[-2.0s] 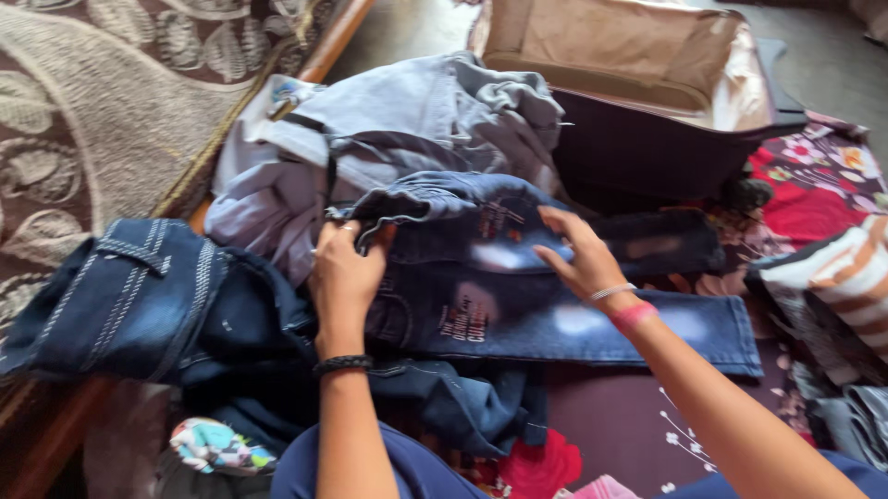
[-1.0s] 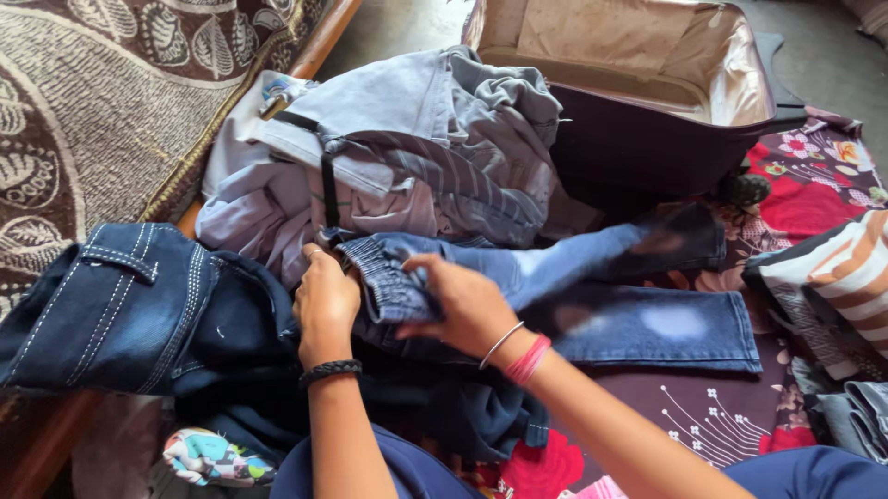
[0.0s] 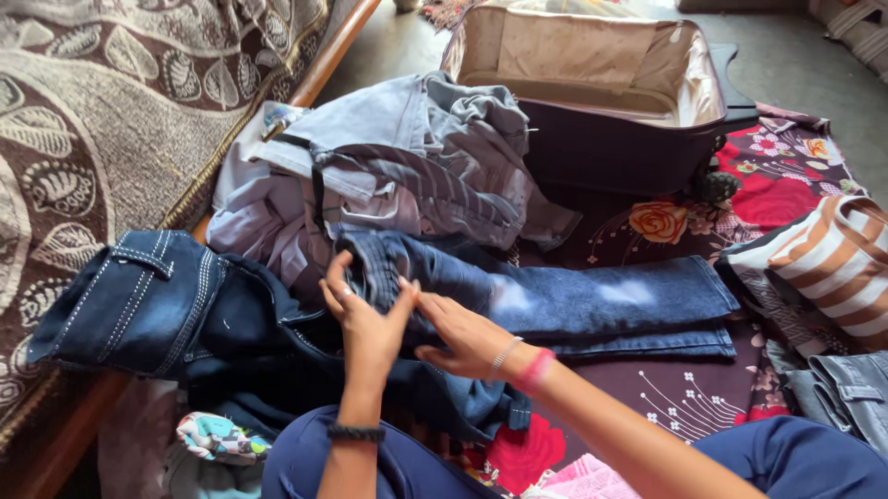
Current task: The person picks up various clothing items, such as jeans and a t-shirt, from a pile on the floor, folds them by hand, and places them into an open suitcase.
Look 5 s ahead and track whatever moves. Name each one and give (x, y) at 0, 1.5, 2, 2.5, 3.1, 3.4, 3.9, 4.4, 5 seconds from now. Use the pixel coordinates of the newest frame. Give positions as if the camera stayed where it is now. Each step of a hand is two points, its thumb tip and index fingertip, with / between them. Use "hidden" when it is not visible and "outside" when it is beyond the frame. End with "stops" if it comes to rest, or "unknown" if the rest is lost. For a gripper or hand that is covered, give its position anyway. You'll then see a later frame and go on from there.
small faded blue jeans with elastic waist: (520, 301) (512, 290) (508, 292) (504, 294) (502, 301) (504, 298) (512, 298) (492, 285) (487, 302)
left hand: (405, 287)/(343, 257) (369, 261)/(341, 252) (352, 266)/(333, 268) (344, 275)/(330, 273) (362, 271)/(334, 259) (358, 261)/(333, 253) (372, 259)/(364, 255) (346, 230)/(337, 232) (394, 268)/(356, 267)
right hand: (421, 356)/(408, 283) (607, 308)/(609, 306) (573, 337)/(576, 296) (587, 343)/(565, 307) (543, 361)/(541, 315) (623, 327)/(631, 297) (685, 302)/(713, 283) (691, 284)/(694, 287) (685, 290)/(697, 299)

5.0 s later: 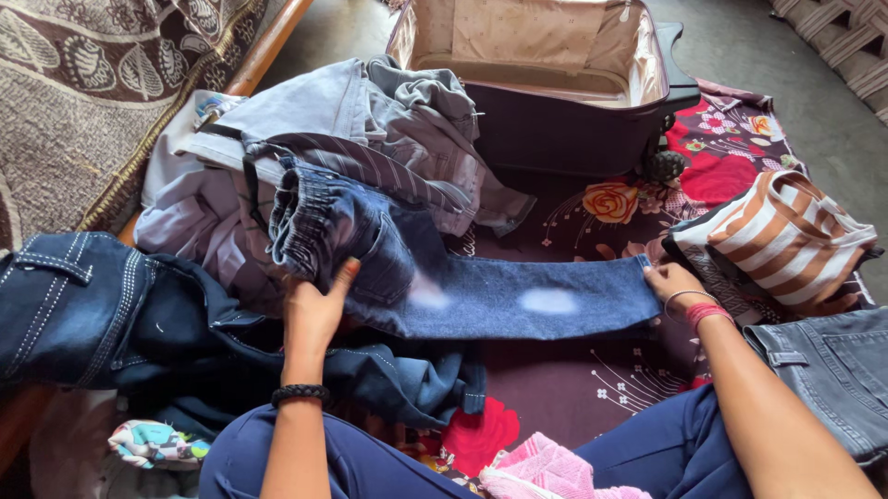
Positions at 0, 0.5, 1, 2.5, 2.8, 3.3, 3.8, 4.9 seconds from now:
small faded blue jeans with elastic waist: (444, 291) (439, 290) (439, 290) (415, 281) (410, 282) (414, 281) (430, 270) (472, 285)
left hand: (342, 260)/(303, 261) (308, 251)/(291, 255) (311, 248)/(294, 255) (346, 252)/(329, 229) (348, 249)/(331, 226) (360, 252)/(340, 225) (364, 247)/(347, 222) (410, 284)/(387, 254)
right hand: (638, 270)/(650, 279) (632, 289)/(638, 292) (616, 288)/(622, 287) (451, 289)/(478, 267) (439, 301)/(462, 260) (470, 305)/(466, 285) (553, 293)/(557, 278) (509, 320)/(504, 277)

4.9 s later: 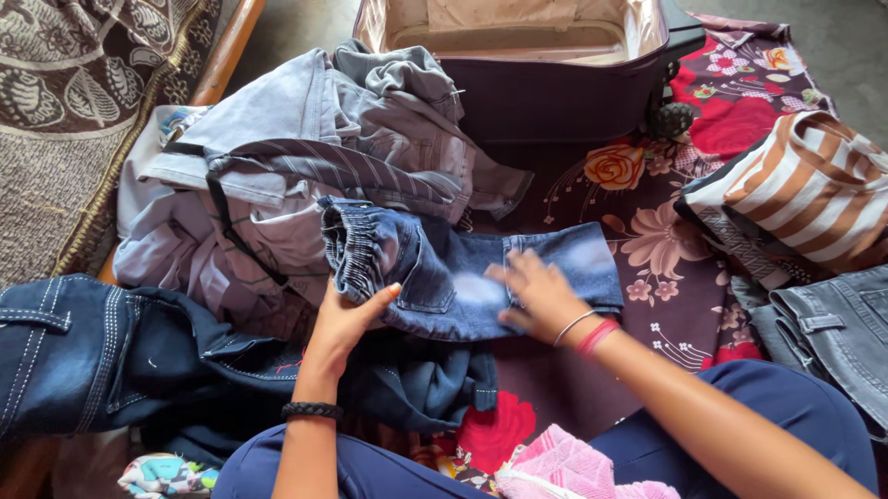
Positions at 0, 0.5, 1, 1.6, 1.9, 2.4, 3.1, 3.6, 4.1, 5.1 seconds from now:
small faded blue jeans with elastic waist: (465, 281) (471, 277) (472, 283) (482, 281) (513, 264) (524, 271) (541, 269) (547, 261) (537, 269) (537, 268)
left hand: (394, 290)/(370, 260) (400, 296)/(362, 261) (395, 288)/(363, 262) (435, 282)/(391, 249) (519, 304)/(499, 250) (485, 335)/(474, 293) (484, 334)/(492, 311) (496, 326)/(501, 307) (481, 328)/(486, 306) (490, 336)/(491, 309)
right hand: (510, 312)/(499, 267) (537, 283)/(518, 254) (563, 281)/(531, 254) (580, 291)/(568, 256) (586, 219)/(560, 223) (564, 262)/(587, 235) (603, 239)/(630, 235) (608, 220)/(635, 212) (583, 245)/(620, 196) (574, 246)/(601, 195)

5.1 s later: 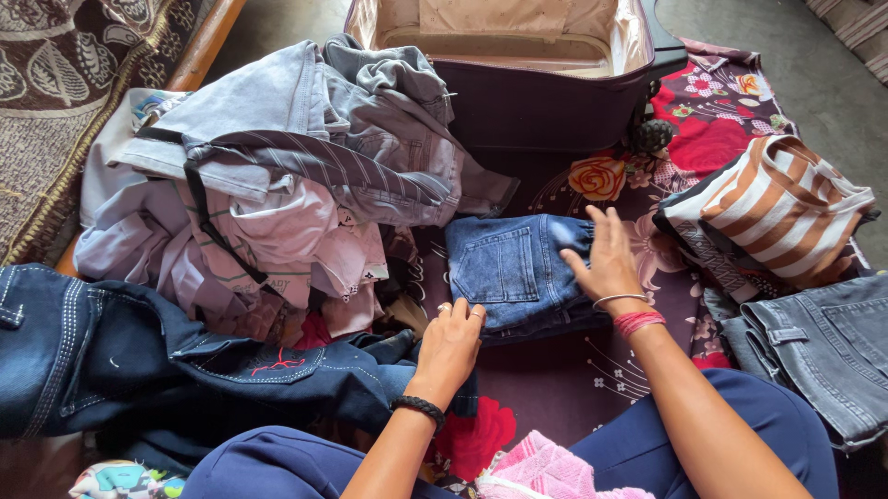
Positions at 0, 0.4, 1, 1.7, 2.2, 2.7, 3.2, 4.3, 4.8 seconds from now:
small faded blue jeans with elastic waist: (527, 274) (527, 278) (527, 277) (521, 275) (528, 274) (531, 278) (514, 262) (493, 269) (622, 258)
left hand: (477, 341)/(480, 313) (478, 340)/(481, 316) (480, 341)/(482, 317) (494, 332)/(481, 317) (487, 319)/(466, 303) (477, 316)/(453, 310) (431, 275)/(433, 271) (434, 278)/(450, 289) (561, 279)/(568, 282)
right hand: (565, 254)/(594, 205) (550, 267)/(577, 226) (550, 266)/(580, 226) (542, 257)/(573, 222) (544, 255)/(573, 222) (569, 241)/(604, 234) (569, 234)/(556, 242) (550, 248)/(540, 253) (642, 251)/(647, 236)

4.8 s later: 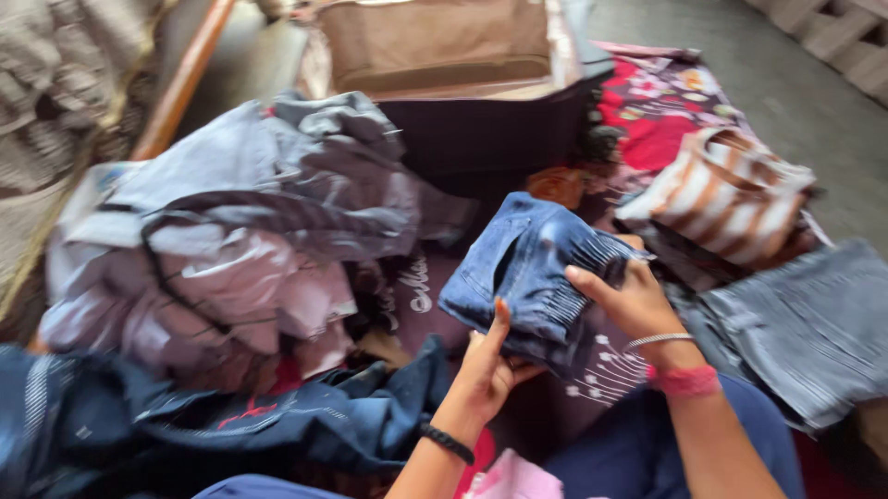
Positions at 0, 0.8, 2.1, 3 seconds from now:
small faded blue jeans with elastic waist: (534, 280) (883, 265) (865, 279) (805, 289)
left hand: (498, 302)/(514, 301) (723, 262)/(719, 198) (718, 286)/(721, 252) (390, 336)/(398, 320)
right hand: (568, 266)/(577, 249) outside (733, 272)/(763, 252) (477, 315)/(485, 277)

